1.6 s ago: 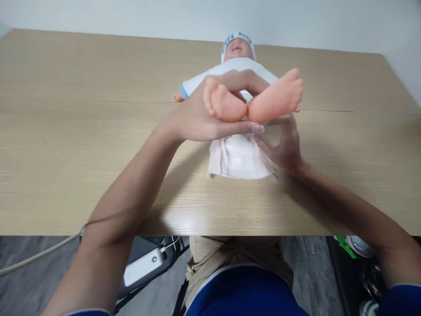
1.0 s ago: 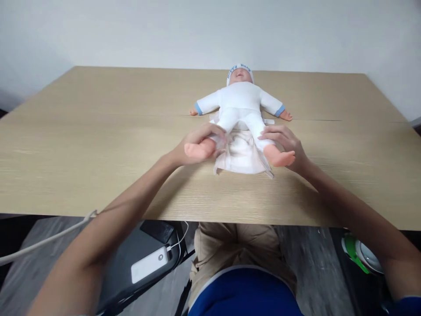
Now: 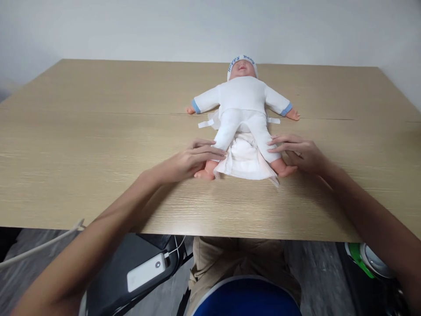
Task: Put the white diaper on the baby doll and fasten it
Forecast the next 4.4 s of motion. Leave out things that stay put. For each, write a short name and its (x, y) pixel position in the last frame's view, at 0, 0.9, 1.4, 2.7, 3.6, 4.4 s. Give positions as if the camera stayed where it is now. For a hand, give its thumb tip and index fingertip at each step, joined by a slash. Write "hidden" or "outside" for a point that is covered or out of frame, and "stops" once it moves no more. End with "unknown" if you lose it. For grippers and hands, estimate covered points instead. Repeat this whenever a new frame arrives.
white diaper with orange band: (245, 153) (244, 153) (247, 129) (247, 130) (243, 131) (243, 134)
left hand: (212, 168)/(226, 160) (226, 167)/(229, 159) (225, 118)/(223, 126) (229, 105)/(227, 121) (225, 111)/(226, 117) (248, 122)/(251, 115)
right hand: (281, 151)/(271, 155) (269, 168)/(258, 156) (270, 125)/(270, 131) (270, 120)/(274, 124) (258, 129)/(248, 110) (256, 130)/(247, 110)

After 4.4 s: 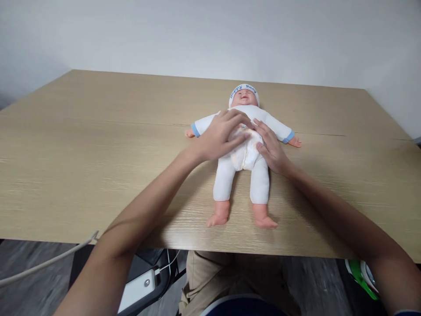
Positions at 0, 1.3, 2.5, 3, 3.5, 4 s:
left hand: (249, 136)/(251, 129) (267, 143)/(265, 134) (264, 135)/(262, 131) (258, 132)/(261, 130) stops
right hand: (256, 143)/(248, 124) (274, 149)/(283, 149) (267, 126)/(273, 137) (263, 125)/(269, 137) stops

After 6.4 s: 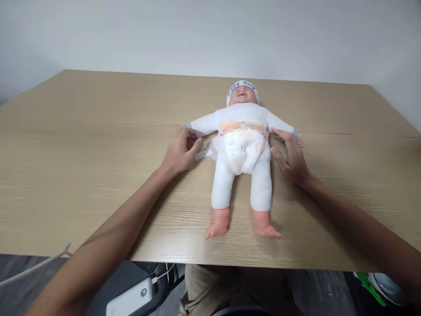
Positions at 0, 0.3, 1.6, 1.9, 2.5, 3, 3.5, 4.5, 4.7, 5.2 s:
left hand: (205, 142)/(200, 140) (209, 152)/(200, 153) (203, 135)/(198, 151) (202, 134)/(198, 150) (229, 123)/(219, 140) (221, 119)/(227, 133) (229, 131)/(229, 130) (227, 132)/(227, 130) (224, 134)/(229, 131) (215, 147)/(226, 127)
right hand: (273, 150)/(271, 129) (242, 132)/(236, 120) (214, 140)/(226, 146) (217, 124)/(221, 136) (227, 126)/(217, 128) (233, 116)/(229, 117) (227, 127)/(235, 130) (236, 128)/(239, 123) (237, 127)/(239, 121) (246, 135)/(230, 128)

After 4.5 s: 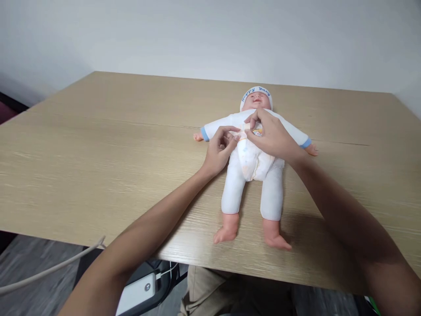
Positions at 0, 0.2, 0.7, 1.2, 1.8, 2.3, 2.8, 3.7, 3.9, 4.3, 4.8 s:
left hand: (241, 136)/(240, 134) (238, 138)/(242, 135) (229, 151)/(239, 132) (234, 162)/(242, 145) (248, 179)/(236, 178) (247, 177)/(243, 169) (242, 176)/(244, 167) (251, 176)/(243, 173) (252, 177)/(247, 170) (251, 176)/(248, 168) (252, 176)/(248, 174)
right hand: (250, 133)/(253, 128) (250, 132)/(253, 126) (260, 141)/(244, 133) (258, 165)/(247, 161) (266, 182)/(268, 180) (263, 187)/(260, 177) (262, 188)/(258, 178) (263, 189)/(259, 178) (260, 192)/(258, 179) (257, 189)/(264, 175) (267, 178)/(280, 176)

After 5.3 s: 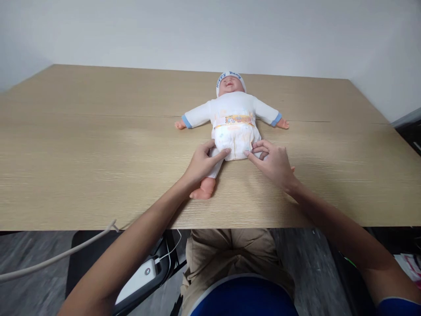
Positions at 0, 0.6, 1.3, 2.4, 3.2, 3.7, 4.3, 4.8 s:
left hand: (230, 149)/(230, 147) (231, 149)/(230, 147) (231, 149)/(224, 158) (229, 151)/(227, 153) (229, 141)/(229, 149) (234, 146)/(232, 151) (234, 146)/(233, 150) (234, 157)/(230, 151)
right hand: (244, 150)/(251, 151) (244, 151)/(250, 153) (244, 149)/(250, 153) (245, 155)/(250, 155) (241, 149)/(249, 156) (240, 149)/(240, 153) stops

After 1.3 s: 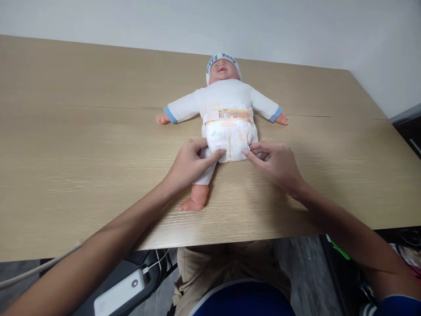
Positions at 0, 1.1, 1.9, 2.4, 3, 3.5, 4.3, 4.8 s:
left hand: (226, 151)/(217, 160) (223, 153)/(221, 154) (224, 142)/(223, 150) (230, 148)/(227, 153) (229, 148)/(228, 152) (230, 160)/(224, 152) (224, 142)/(220, 158) (224, 144)/(219, 157)
right hand: (241, 151)/(247, 154) (242, 156)/(247, 156) (238, 151)/(246, 157) (236, 150)/(236, 154) (234, 153)/(236, 152) (234, 156)/(239, 155) (239, 152)/(237, 148) (242, 146)/(249, 158)

